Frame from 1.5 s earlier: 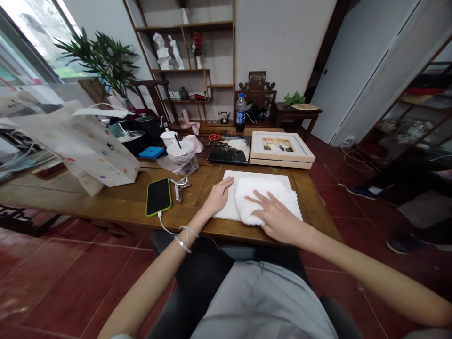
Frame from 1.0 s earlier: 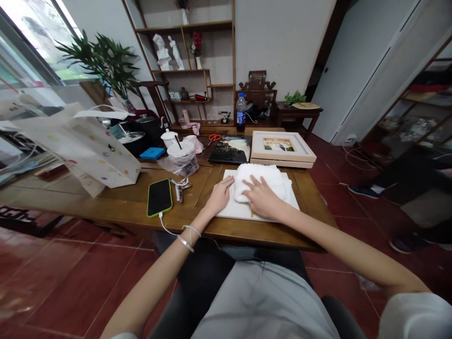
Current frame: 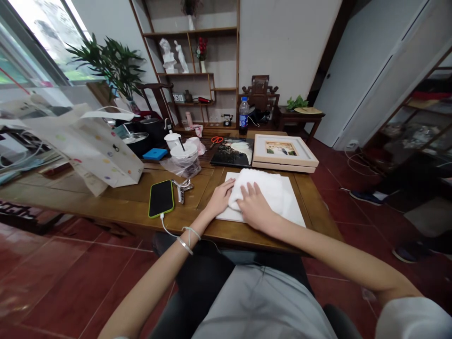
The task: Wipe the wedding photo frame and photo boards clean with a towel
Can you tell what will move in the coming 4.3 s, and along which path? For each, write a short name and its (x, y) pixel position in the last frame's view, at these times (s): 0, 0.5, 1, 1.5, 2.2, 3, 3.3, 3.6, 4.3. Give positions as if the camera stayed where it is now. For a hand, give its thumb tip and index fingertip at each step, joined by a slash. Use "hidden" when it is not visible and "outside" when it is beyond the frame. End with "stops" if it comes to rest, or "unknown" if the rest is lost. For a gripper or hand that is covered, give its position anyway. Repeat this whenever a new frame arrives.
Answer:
white folded towel: (258, 189) (259, 195) (245, 173) (299, 187) (269, 182) (291, 200) (284, 182) (279, 191) (268, 180)
right hand: (244, 207)/(239, 200) (255, 207)/(246, 204) (237, 181)/(231, 181) (298, 194)/(285, 191) (264, 192)/(252, 189) (297, 217)/(281, 213) (280, 191)/(268, 187) (272, 208)/(260, 204) (260, 191)/(251, 188)

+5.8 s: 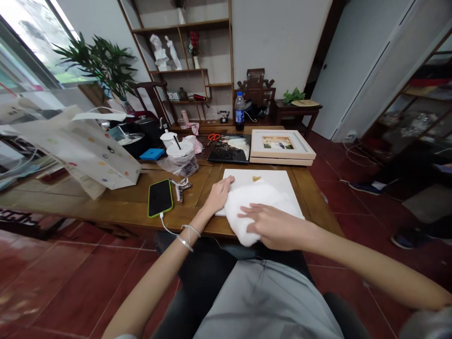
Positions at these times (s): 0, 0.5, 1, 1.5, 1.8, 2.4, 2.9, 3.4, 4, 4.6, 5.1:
white folded towel: (257, 210) (290, 184) (287, 185) (295, 206) (280, 179) (284, 217) (274, 178) (272, 201) (267, 176) (261, 212) (249, 172)
right hand: (262, 230)/(251, 235) (295, 193)/(286, 195) (288, 200)/(276, 200) (297, 212)/(285, 214) (274, 188)/(263, 184) (295, 244)/(274, 244) (274, 192)/(258, 189) (274, 222)/(255, 221) (262, 189)/(250, 185) (256, 237)/(243, 235) (243, 176)/(235, 179)

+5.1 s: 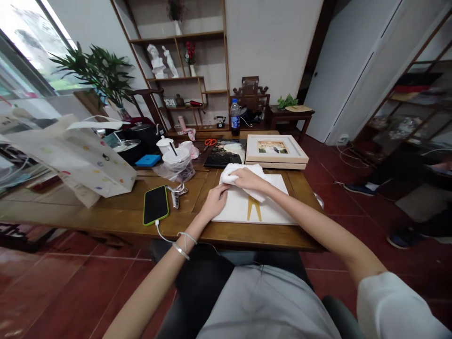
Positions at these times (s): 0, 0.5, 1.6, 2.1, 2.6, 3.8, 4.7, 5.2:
white folded towel: (244, 177) (281, 181) (278, 187) (280, 199) (276, 187) (269, 187) (265, 178) (266, 213)
right hand: (238, 181)/(230, 184) (275, 181)/(264, 179) (284, 205)/(267, 198) (292, 219)/(274, 217) (279, 203)/(261, 197) (265, 205)/(252, 201) (260, 189)/(248, 186) (261, 237)/(251, 233)

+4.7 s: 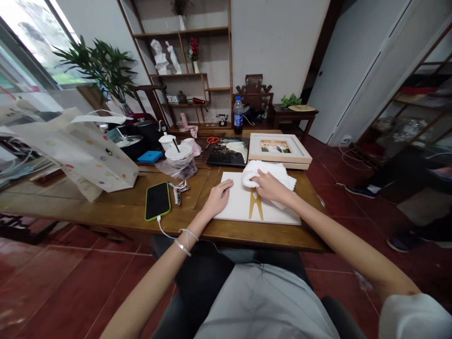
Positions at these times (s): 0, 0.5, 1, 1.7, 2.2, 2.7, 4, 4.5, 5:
white folded towel: (268, 177) (268, 212) (261, 180) (259, 216) (246, 182) (271, 218) (295, 184) (276, 179) (287, 203)
left hand: (229, 190)/(236, 185) (229, 190)/(236, 185) (229, 190)/(237, 185) (229, 190)/(237, 185) (224, 181)/(229, 173) (232, 190)/(237, 185) stops
right hand: (262, 188)/(250, 185) (263, 236)/(253, 232) (250, 191)/(241, 185) (253, 239)/(242, 232) (239, 197)/(232, 193) (283, 234)/(273, 244) (290, 180)/(280, 176) (268, 180)/(260, 177) (302, 222)/(278, 220)

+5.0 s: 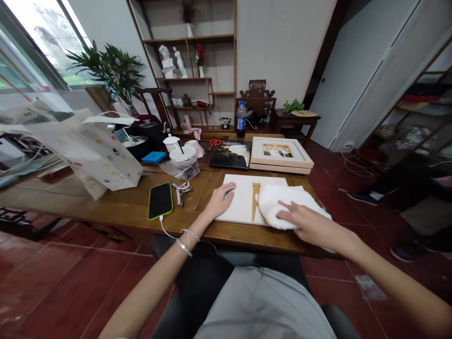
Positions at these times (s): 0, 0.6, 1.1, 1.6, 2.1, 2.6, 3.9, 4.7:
white folded towel: (288, 206) (281, 179) (281, 189) (285, 213) (278, 180) (283, 217) (269, 209) (265, 197)
right hand: (303, 226)/(279, 223) (287, 190)/(272, 190) (286, 204)/(268, 198) (303, 239)/(275, 227) (272, 193)/(261, 186) (294, 244)/(273, 240) (279, 230)/(259, 227) (259, 215)/(245, 210)

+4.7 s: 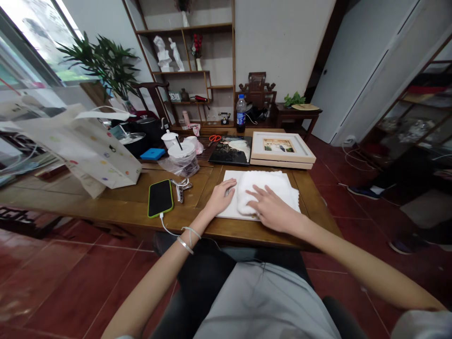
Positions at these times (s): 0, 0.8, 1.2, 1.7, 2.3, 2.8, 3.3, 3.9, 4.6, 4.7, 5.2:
white folded towel: (266, 193) (263, 178) (256, 214) (265, 183) (262, 176) (301, 183) (284, 179) (290, 199) (283, 191) (286, 204) (280, 187)
right hand: (261, 212)/(246, 206) (247, 191)/(242, 184) (246, 242)/(237, 231) (264, 188)/(258, 189) (260, 176)/(251, 174) (301, 181)/(296, 183) (283, 190)/(270, 188) (300, 212)/(284, 213) (285, 206)/(268, 204) (295, 222)/(276, 221) (278, 194)/(267, 195)

